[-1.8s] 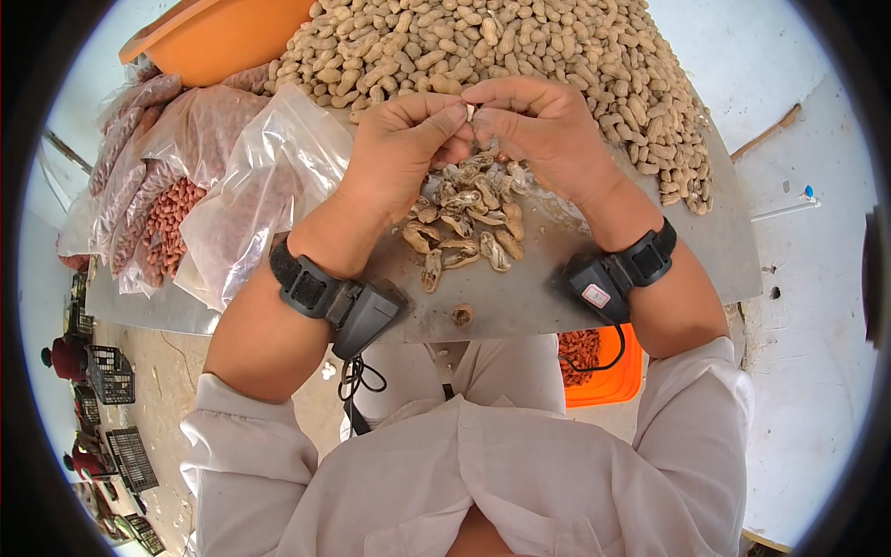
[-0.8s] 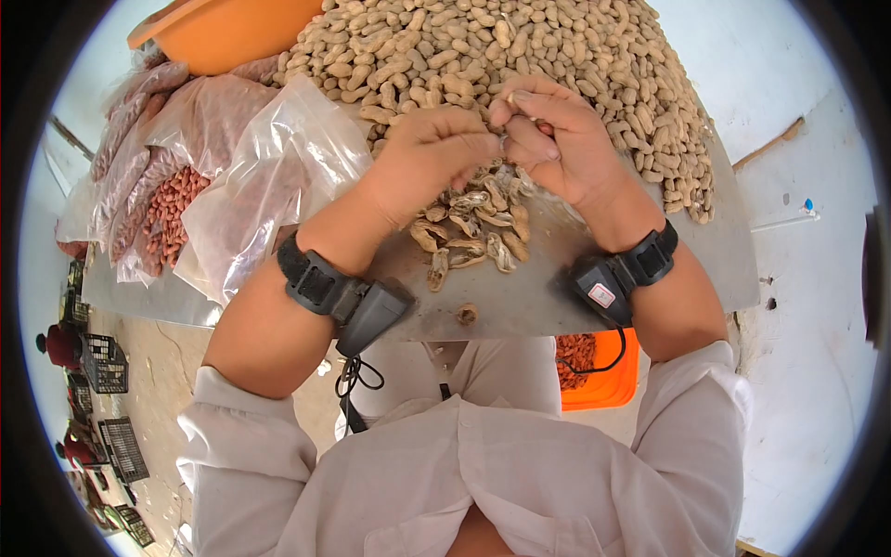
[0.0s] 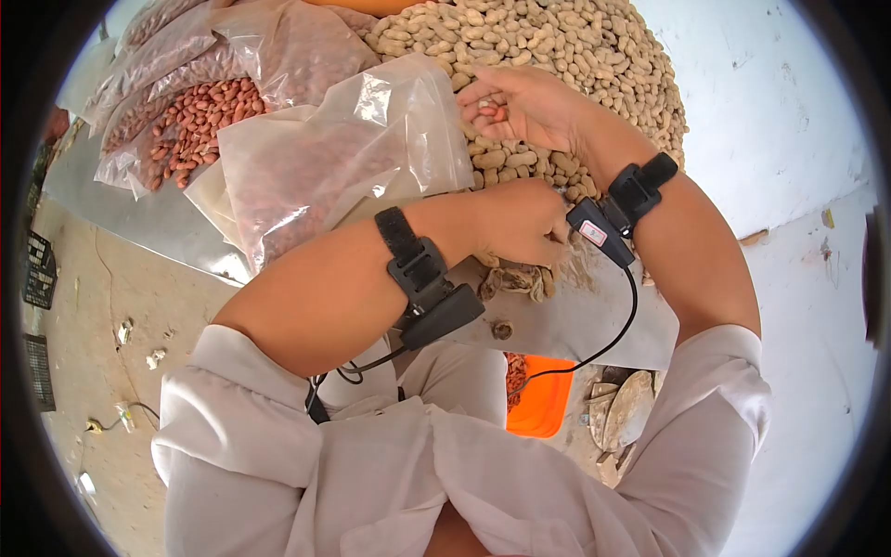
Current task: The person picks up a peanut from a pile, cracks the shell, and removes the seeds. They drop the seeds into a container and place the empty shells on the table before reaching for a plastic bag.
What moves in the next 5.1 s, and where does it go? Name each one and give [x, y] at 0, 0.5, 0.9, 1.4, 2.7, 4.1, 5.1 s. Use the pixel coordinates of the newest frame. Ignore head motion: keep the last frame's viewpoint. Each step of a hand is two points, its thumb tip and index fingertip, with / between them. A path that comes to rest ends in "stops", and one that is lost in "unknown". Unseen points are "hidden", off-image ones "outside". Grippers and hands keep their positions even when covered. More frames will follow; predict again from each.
tan peanut pod: hidden hidden [580, 199] [587, 193] [575, 177] [598, 175] [565, 207]
left hand: [559, 257]/[545, 247] [570, 220]/[562, 214] [569, 190]/[562, 195] [562, 196]/[575, 175] [577, 183]/[575, 181] [577, 196]/[590, 183] [567, 177]/[573, 172]
right hand: [475, 68]/[461, 103] [563, 48]/[519, 53] [592, 219]/[586, 204] [588, 203]/[581, 195] [584, 194]/[575, 192] [601, 179]/[588, 189] [563, 216]/[562, 204]

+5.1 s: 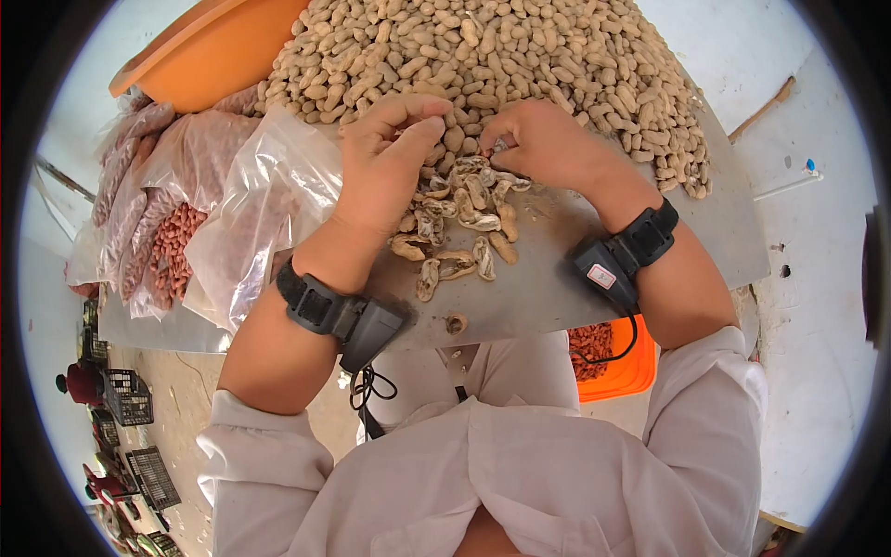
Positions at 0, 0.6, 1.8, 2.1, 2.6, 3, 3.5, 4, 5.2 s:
tan peanut pod: hidden hidden [535, 167] [523, 161] [461, 122] [465, 112] [471, 109] [483, 108] [455, 115]
handful of red peanut kernels: hidden [471, 129] hidden hidden hidden hidden hidden [499, 139] hidden
left hand: [433, 121]/[444, 109] [474, 147]/[476, 116] [451, 125]/[454, 103] [454, 128]/[454, 104] [453, 116]/[453, 100] [465, 115]/[467, 103] [458, 116]/[465, 108] [472, 141]/[478, 117] [445, 113]/[444, 94]
right hand: [500, 156]/[493, 144] [485, 120]/[473, 130] [552, 158]/[542, 146] [530, 157]/[524, 146] [476, 130]/[485, 125] [481, 120]/[479, 111] [482, 116]/[482, 126] [491, 104]/[482, 116] [480, 110]/[468, 111]

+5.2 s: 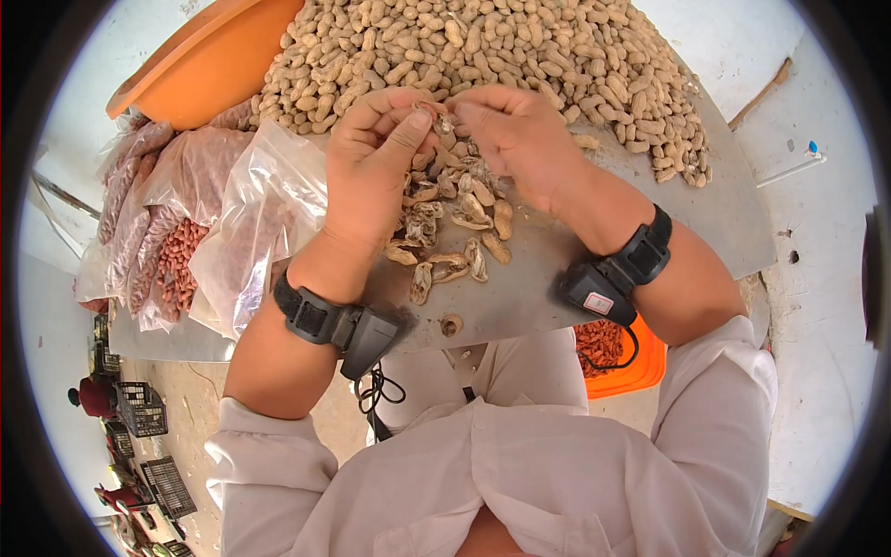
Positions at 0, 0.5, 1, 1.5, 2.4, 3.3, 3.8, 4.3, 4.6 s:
tan peanut pod: [434, 117] [445, 135] [450, 144] [453, 132] [447, 123] [448, 136] [458, 131] hidden hidden
left hand: [423, 116]/[422, 97] [430, 119]/[429, 87] [443, 126]/[436, 97] [443, 124]/[439, 102] [439, 132]/[440, 119] [443, 148]/[442, 147] [434, 148]/[434, 150] [440, 152]/[447, 145] [420, 136]/[434, 138]
right hand: [461, 110]/[450, 112] [458, 141]/[432, 110] [465, 149]/[437, 125] [464, 126]/[446, 111] [459, 118]/[456, 142] [452, 128]/[459, 161] [464, 110]/[471, 155] [471, 100]/[466, 133] [505, 97]/[508, 104]

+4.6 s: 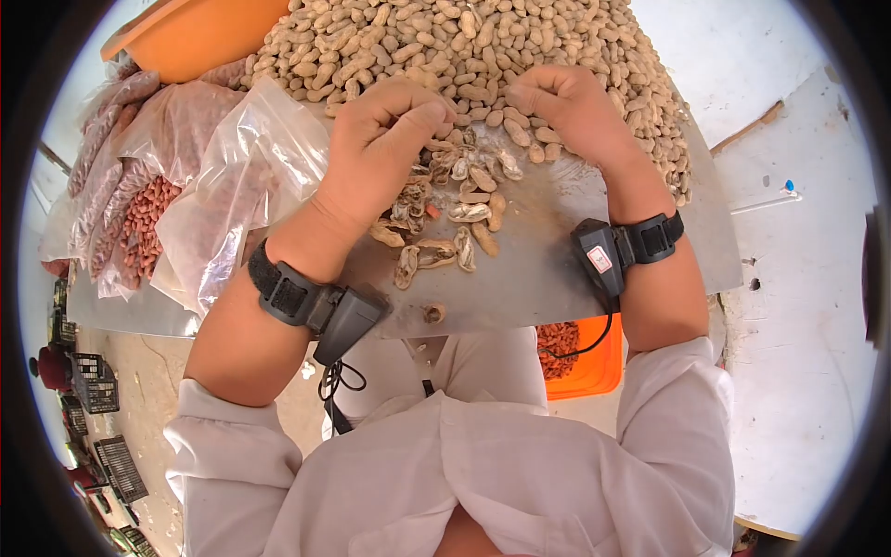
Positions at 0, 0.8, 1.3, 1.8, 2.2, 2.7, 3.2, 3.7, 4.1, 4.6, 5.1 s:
tan peanut pod: [512, 97] [464, 118] [457, 97] [455, 89] [471, 83] [484, 79] [433, 103] [479, 110] [478, 111] [472, 154] hidden
handful of red peanut kernels: hidden hidden hidden hidden [501, 137] [504, 134] [505, 119] [493, 143] [493, 139] hidden hidden
left hand: [436, 116]/[448, 121] [467, 120]/[474, 93] [454, 102]/[453, 95] [447, 98]/[458, 104] [452, 101]/[463, 89] [463, 121]/[474, 96] [429, 92]/[439, 78] [458, 110]/[474, 114] [463, 120]/[458, 119] [464, 157]/[447, 154] [465, 141]/[464, 114]
right hand: [515, 94]/[516, 101] [471, 135]/[464, 138] [468, 111]/[466, 106] [465, 105]/[475, 138] [489, 86]/[471, 106] [501, 87]/[486, 99] [499, 86]/[478, 78] [482, 114]/[440, 87] [479, 112]/[462, 112] [548, 76]/[541, 75] [536, 92]/[540, 88]

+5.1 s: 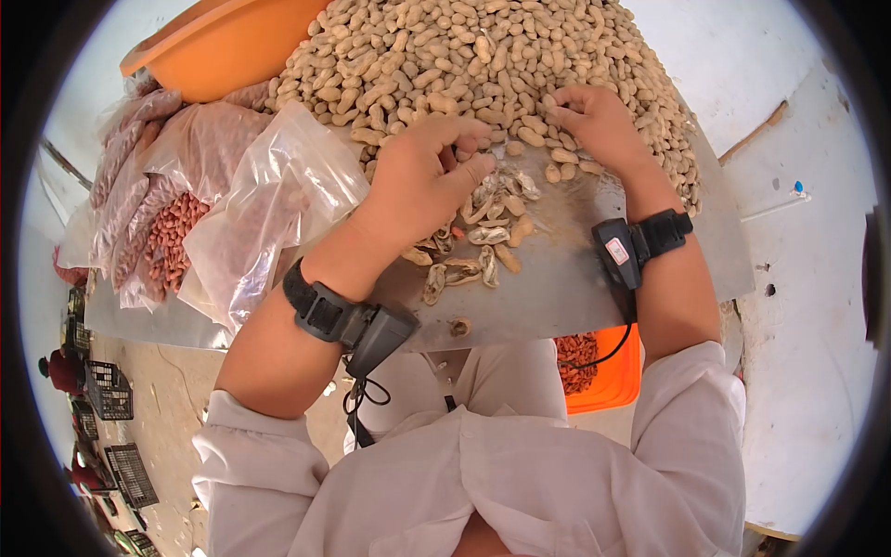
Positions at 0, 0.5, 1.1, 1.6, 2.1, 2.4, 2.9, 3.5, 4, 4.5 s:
tan peanut pod: [551, 104] [499, 143] [477, 129] [483, 120] [490, 112] [504, 107] [511, 115] [489, 133] hidden hidden
handful of red peanut kernels: hidden hidden hidden hidden [511, 159] [518, 153] [522, 153] [533, 139] hidden hidden
left hand: [488, 165]/[486, 140] [500, 149]/[507, 123] [477, 136]/[480, 127] [470, 124]/[478, 122] [467, 121]/[478, 116] [477, 127]/[485, 107] [482, 136]/[497, 114] [472, 134]/[478, 125] [503, 203]/[505, 188] [502, 255]/[531, 211]
right hand: [550, 114]/[553, 110] [512, 126]/[484, 131] [481, 152]/[483, 148] [488, 141]/[504, 171] [502, 123]/[493, 134] [516, 119]/[499, 119] [520, 124]/[503, 125] [528, 107]/[503, 97] [517, 93]/[496, 93] [350, 140]/[351, 145]

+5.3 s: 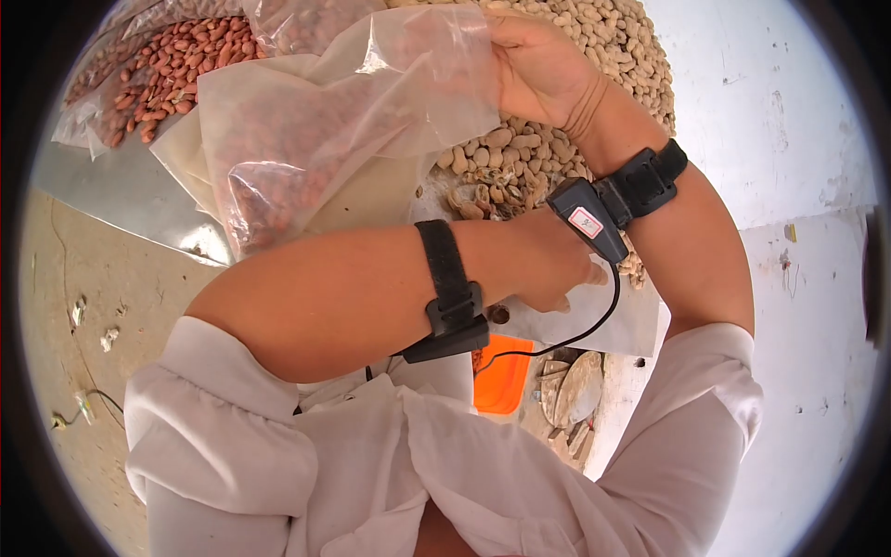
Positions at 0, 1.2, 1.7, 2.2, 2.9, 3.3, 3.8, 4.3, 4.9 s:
left hand: [559, 304]/[592, 281] [538, 331]/[569, 314] [545, 324]/[573, 306] [543, 324]/[573, 305] [536, 322]/[569, 308] [536, 321]/[570, 306] [554, 302]/[575, 286] [596, 246]/[620, 230] [614, 191]/[624, 163]
right hand: [459, 23]/[410, 29] [522, 199]/[521, 192] [539, 151]/[516, 149] [535, 150]/[520, 152] [447, 54]/[427, 52] [447, 57]/[422, 64] [609, 100]/[581, 72] [606, 189]/[607, 182] [610, 188]/[607, 169]

